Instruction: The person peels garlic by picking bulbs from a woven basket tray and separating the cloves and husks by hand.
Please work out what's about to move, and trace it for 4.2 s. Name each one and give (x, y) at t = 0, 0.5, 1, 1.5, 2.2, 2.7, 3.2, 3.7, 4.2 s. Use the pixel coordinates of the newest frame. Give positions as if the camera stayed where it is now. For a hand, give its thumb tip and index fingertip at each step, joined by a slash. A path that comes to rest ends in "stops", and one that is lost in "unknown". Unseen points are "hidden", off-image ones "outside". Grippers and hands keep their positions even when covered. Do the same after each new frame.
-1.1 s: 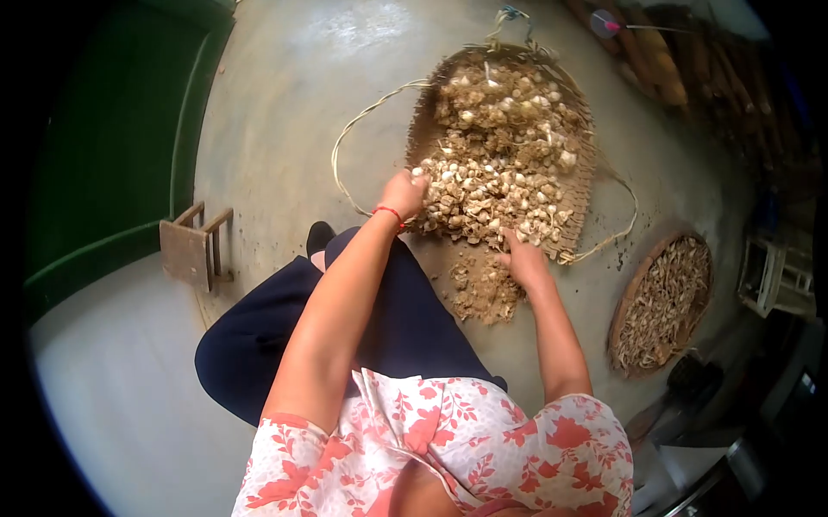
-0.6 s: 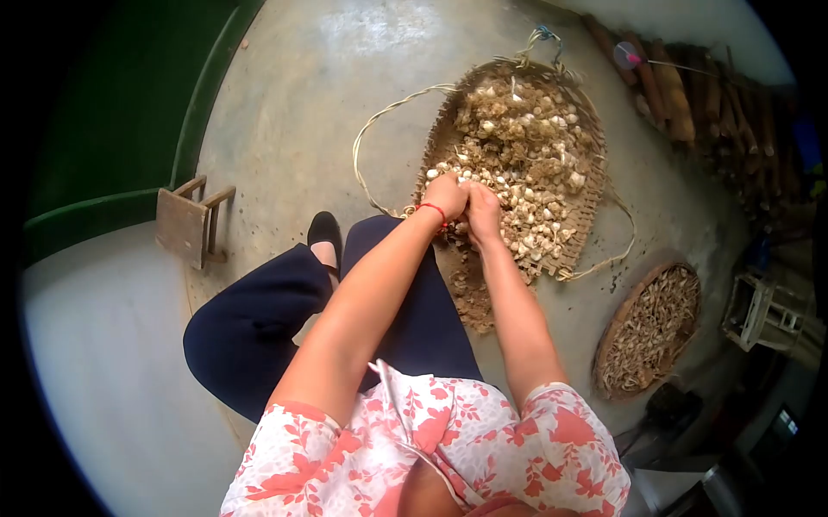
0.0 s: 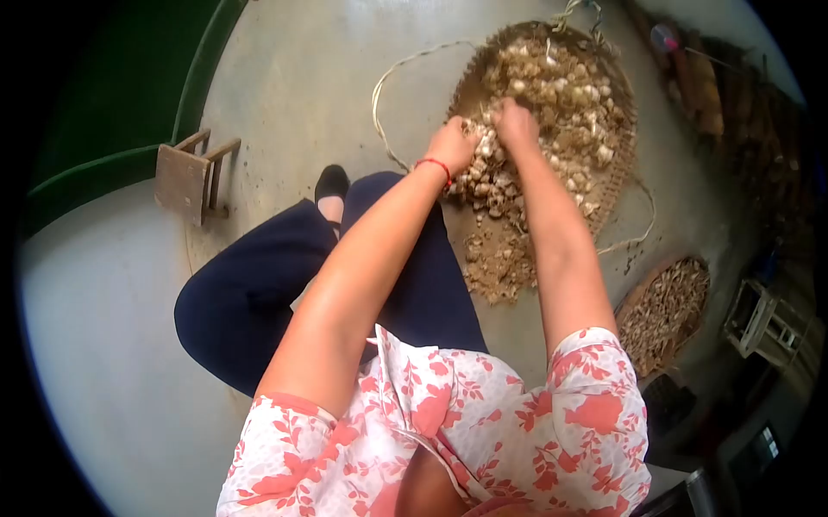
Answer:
small white garlic bulb: (502, 105) (528, 132) (503, 117) (472, 123) hidden hidden hidden hidden hidden
garlic bulb with soil-covered roots: hidden hidden hidden hidden hidden hidden hidden (519, 112) (552, 122)
left hand: (478, 135)/(463, 123) (534, 126)/(526, 138) (517, 126)/(516, 122) (468, 126)/(459, 106) (470, 119)/(461, 109) (466, 109)/(456, 101) (470, 109)/(463, 102) (474, 116)/(471, 112) (554, 127)/(557, 142)
right hand: (494, 113)/(505, 105) (526, 146)/(533, 134) (554, 183)/(546, 187) (509, 244)/(515, 235) (484, 225)/(484, 223) (477, 214)/(474, 211) (487, 170)/(486, 171) (518, 124)/(520, 111) (564, 145)/(555, 129)

